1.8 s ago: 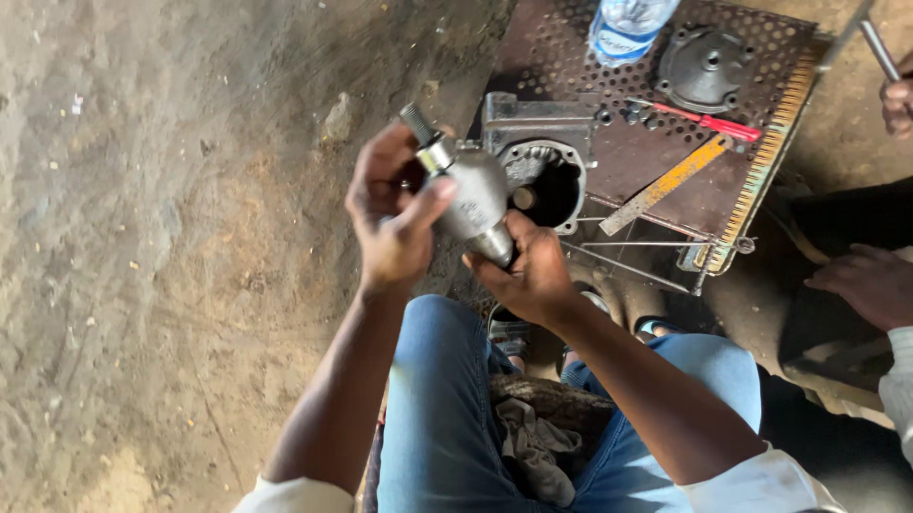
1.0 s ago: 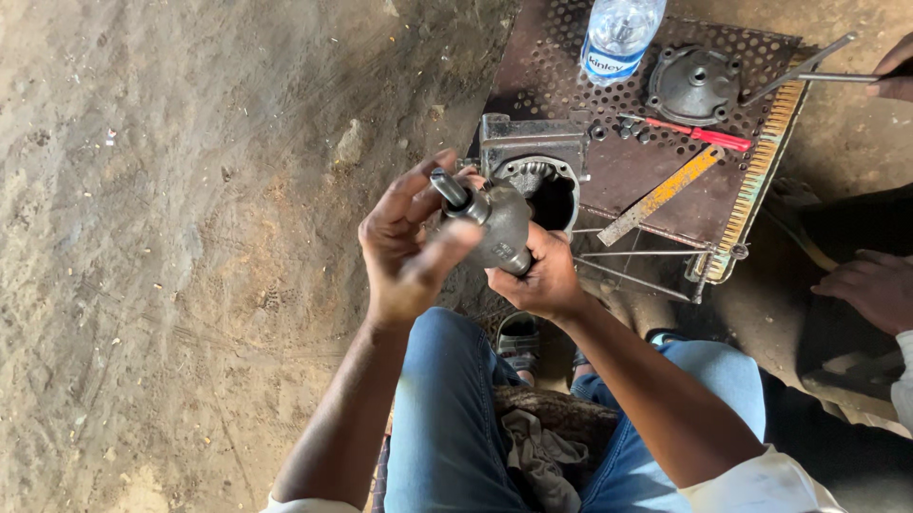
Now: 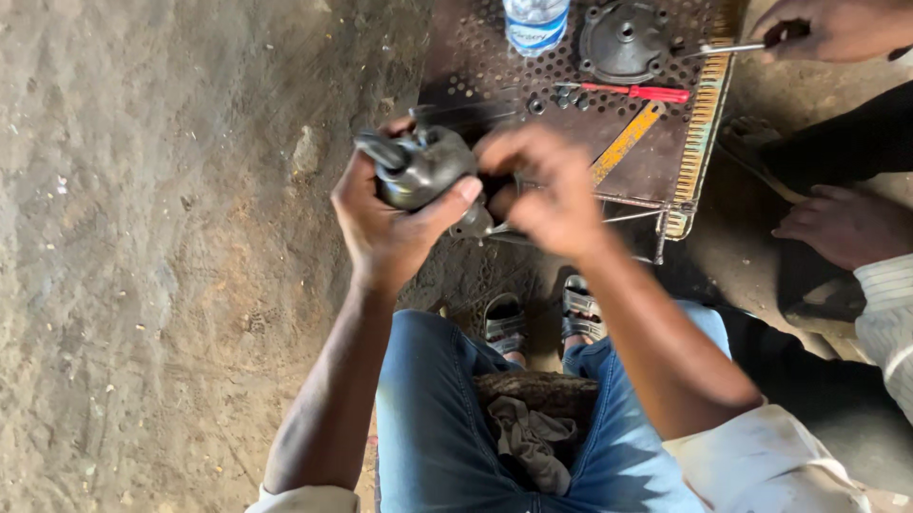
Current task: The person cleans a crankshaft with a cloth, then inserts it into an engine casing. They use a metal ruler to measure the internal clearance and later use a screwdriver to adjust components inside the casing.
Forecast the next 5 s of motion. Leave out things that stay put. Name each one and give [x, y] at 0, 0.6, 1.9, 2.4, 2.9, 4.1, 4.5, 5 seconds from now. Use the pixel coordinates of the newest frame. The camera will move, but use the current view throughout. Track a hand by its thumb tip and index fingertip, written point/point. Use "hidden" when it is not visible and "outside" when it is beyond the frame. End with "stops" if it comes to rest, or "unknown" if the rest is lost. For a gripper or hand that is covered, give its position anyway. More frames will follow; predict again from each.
steel crankshaft: [425, 171] [479, 182] [483, 192] [474, 195] [473, 198] [478, 197] [479, 195] [487, 198]
grey metal engine casing: [478, 160] [478, 160] [475, 178] stops
left hand: [470, 185]/[416, 128] [518, 193]/[483, 129] [455, 233]/[439, 214] [459, 239]/[443, 217] [461, 239]/[443, 216] [462, 239]/[446, 224] stops
right hand: [498, 197]/[489, 157] [475, 138]/[461, 165] [539, 141]/[543, 178] [523, 152]/[528, 185] [527, 181]/[527, 207] [500, 179]/[492, 199] [489, 178]/[486, 199] [595, 103]/[589, 117]

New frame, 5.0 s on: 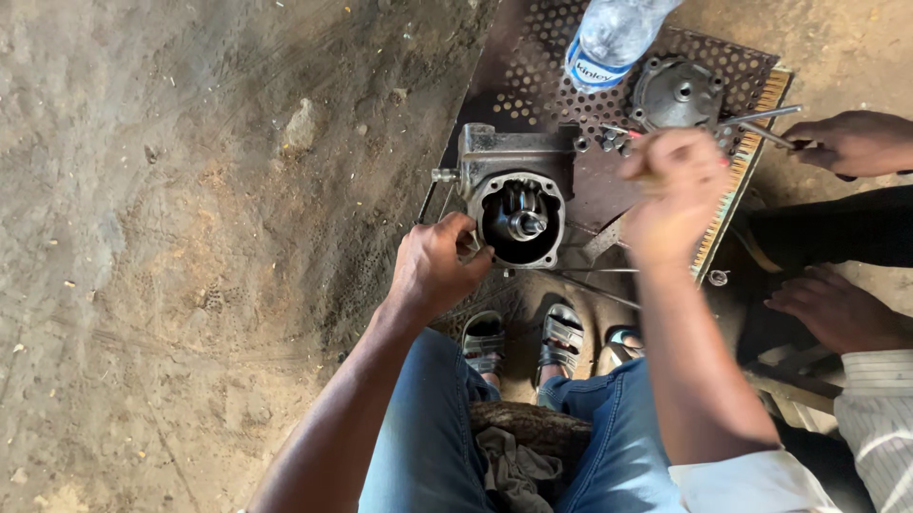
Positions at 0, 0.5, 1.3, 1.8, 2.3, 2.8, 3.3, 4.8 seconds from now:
left hand: [487, 251]/[473, 232] [485, 241]/[466, 230] [434, 159]/[439, 169] [434, 160]/[434, 193] [439, 162]/[432, 189] [442, 161]/[431, 191] [486, 223]/[488, 179] [514, 243]/[521, 187]
right hand: [662, 147]/[653, 160] [556, 215]/[538, 190] [548, 232]/[542, 201] [530, 240]/[530, 215] [528, 233]/[531, 211] [537, 239]/[539, 215] [540, 247]/[535, 219] [549, 242]/[545, 219]

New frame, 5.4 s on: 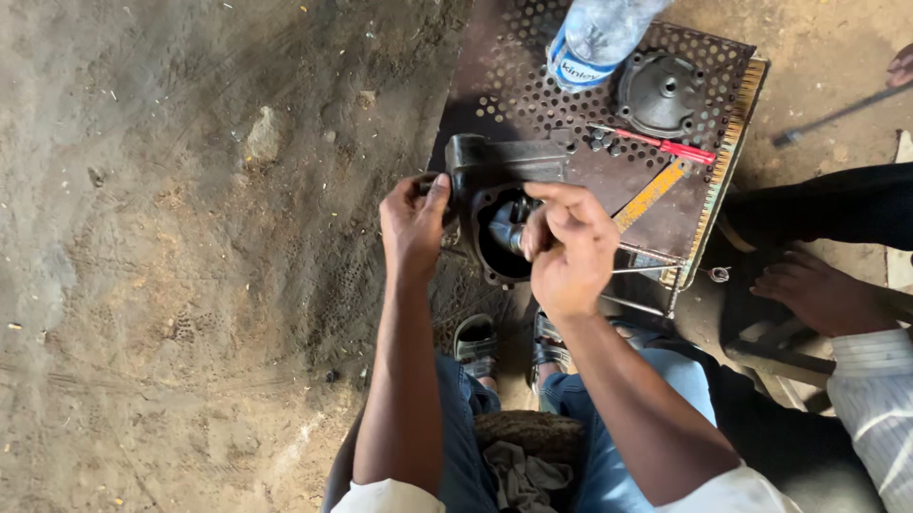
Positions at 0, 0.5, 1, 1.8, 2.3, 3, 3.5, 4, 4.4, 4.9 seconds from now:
steel crankshaft: [514, 228] [513, 229] [525, 217] [514, 228] [517, 236] [534, 223] [541, 204] [535, 206] [542, 208] [549, 202]
grey metal engine casing: [505, 208] [511, 208] [523, 193] [508, 210] [503, 211] [527, 189] [528, 180] [544, 174] [501, 181] [531, 177]
left hand: [443, 179]/[443, 181] [447, 182]/[447, 188] [460, 179]/[455, 185] [430, 177]/[422, 199] [427, 175]/[423, 199] [529, 249]/[514, 185] [513, 220]/[510, 180] [528, 234]/[513, 175] [469, 204]/[468, 189] [506, 211]/[498, 182]
right hand: [557, 211]/[534, 199] [561, 203]/[541, 206] [578, 211]/[571, 217] [561, 217]/[537, 213] [533, 216]/[516, 220] [602, 197]/[592, 182] [512, 192]/[497, 205] [490, 211]/[472, 216] [496, 236]/[490, 234] [510, 222]/[507, 222]

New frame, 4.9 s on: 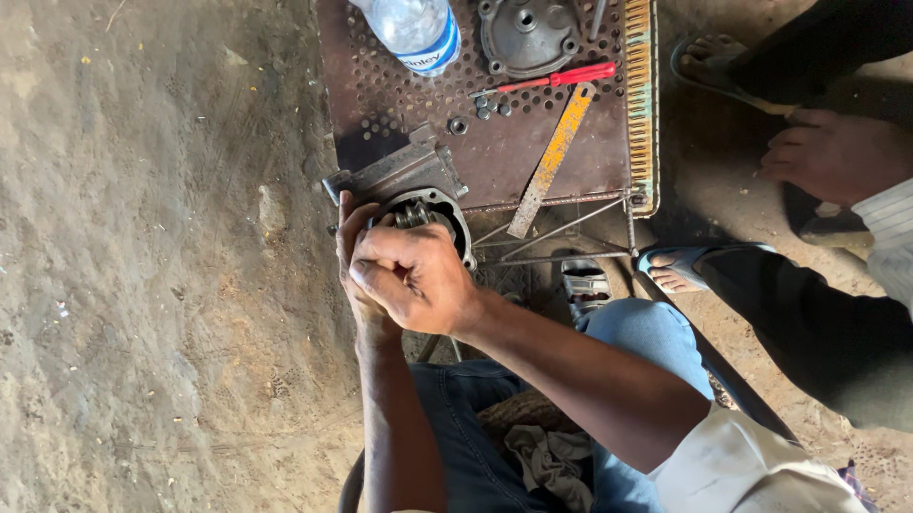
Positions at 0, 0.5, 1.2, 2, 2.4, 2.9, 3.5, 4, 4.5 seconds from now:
steel crankshaft: [418, 224] [413, 220] [402, 255] [423, 250] stops
grey metal engine casing: [408, 200] [405, 199] [333, 252] [344, 266] [351, 271] [349, 269] [369, 253] stops
left hand: [399, 240]/[387, 214] [398, 238]/[382, 220] [363, 272]/[346, 245] [332, 239]/[344, 236] [334, 236]/[339, 256] [324, 232]/[349, 257] [329, 226]/[339, 251] [328, 226]/[337, 243] [332, 226]/[338, 258]
right hand: [364, 270]/[363, 270] [359, 277]/[363, 276] [377, 258]/[375, 265] [532, 127]/[526, 134] [516, 145]/[516, 150] [507, 142]/[510, 149] [478, 183]/[486, 188] [476, 185]/[493, 194] [496, 167]/[505, 154]

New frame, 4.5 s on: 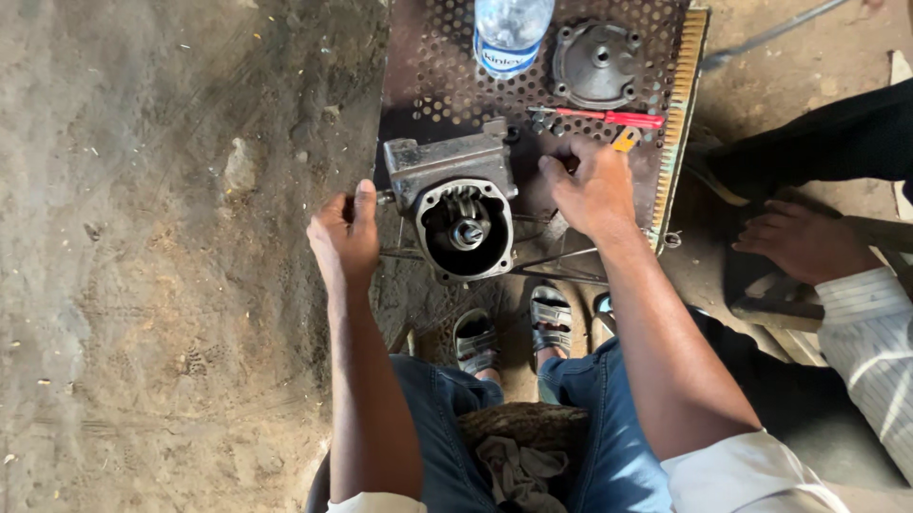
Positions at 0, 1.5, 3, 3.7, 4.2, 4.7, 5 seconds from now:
round metal casing cover: [596, 64] [596, 64] [539, 185] [508, 215] [522, 217] [520, 215] [498, 225]
left hand: [366, 185]/[360, 221] [385, 196]/[381, 187] [464, 227]/[441, 162] [443, 208]/[458, 167] [464, 223]/[458, 176] [509, 230]/[462, 177] [463, 259]/[454, 165]
right hand: [546, 163]/[554, 154] [546, 161]/[555, 151] [631, 162]/[530, 135] [582, 176]/[518, 169] [605, 166]/[530, 163] [609, 164]/[533, 156] [574, 166]/[500, 164]

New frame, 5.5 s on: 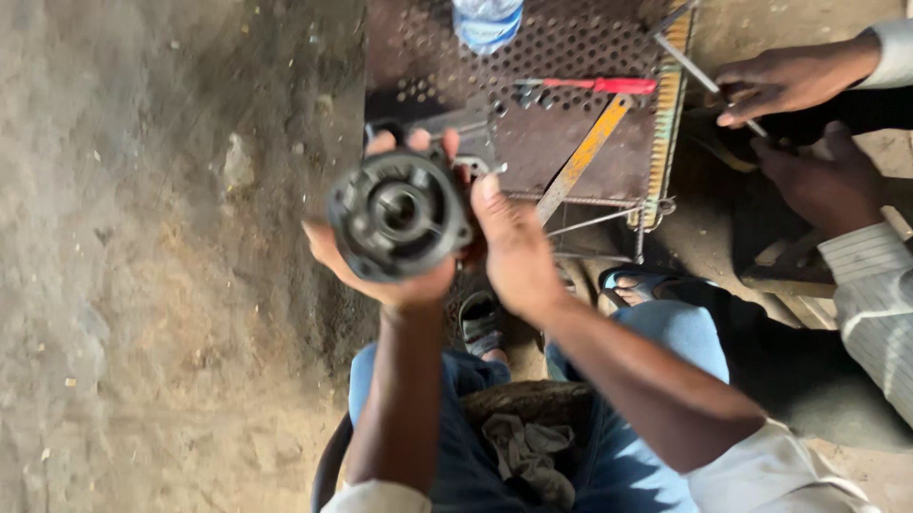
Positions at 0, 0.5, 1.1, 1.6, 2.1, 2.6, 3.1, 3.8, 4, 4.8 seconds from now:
round metal casing cover: [399, 214] [326, 218] [338, 228] [355, 220] [369, 220] [376, 216] [375, 217] [382, 213] [381, 198] [419, 175]
yellow metal ruler: [581, 160] [573, 160] [562, 118] [443, 115] [469, 99] [461, 103] [510, 91] [557, 72] [561, 71] [532, 96]
left hand: [299, 230]/[382, 141] [233, 247]/[288, 167] [254, 247]/[326, 156] [274, 218]/[353, 160] [285, 207]/[371, 154] [287, 204]/[379, 147] [288, 205]/[381, 144] [349, 229]/[354, 152] [337, 214]/[347, 142] [377, 183]/[344, 149]
right hand: [488, 182]/[455, 195] [541, 201]/[587, 180] [592, 160]/[602, 132] [445, 193]/[467, 145] [462, 179]/[480, 142] [459, 182]/[467, 143] [487, 160]/[509, 115] [496, 149]/[526, 110] [495, 150]/[525, 109] [493, 156]/[507, 123]

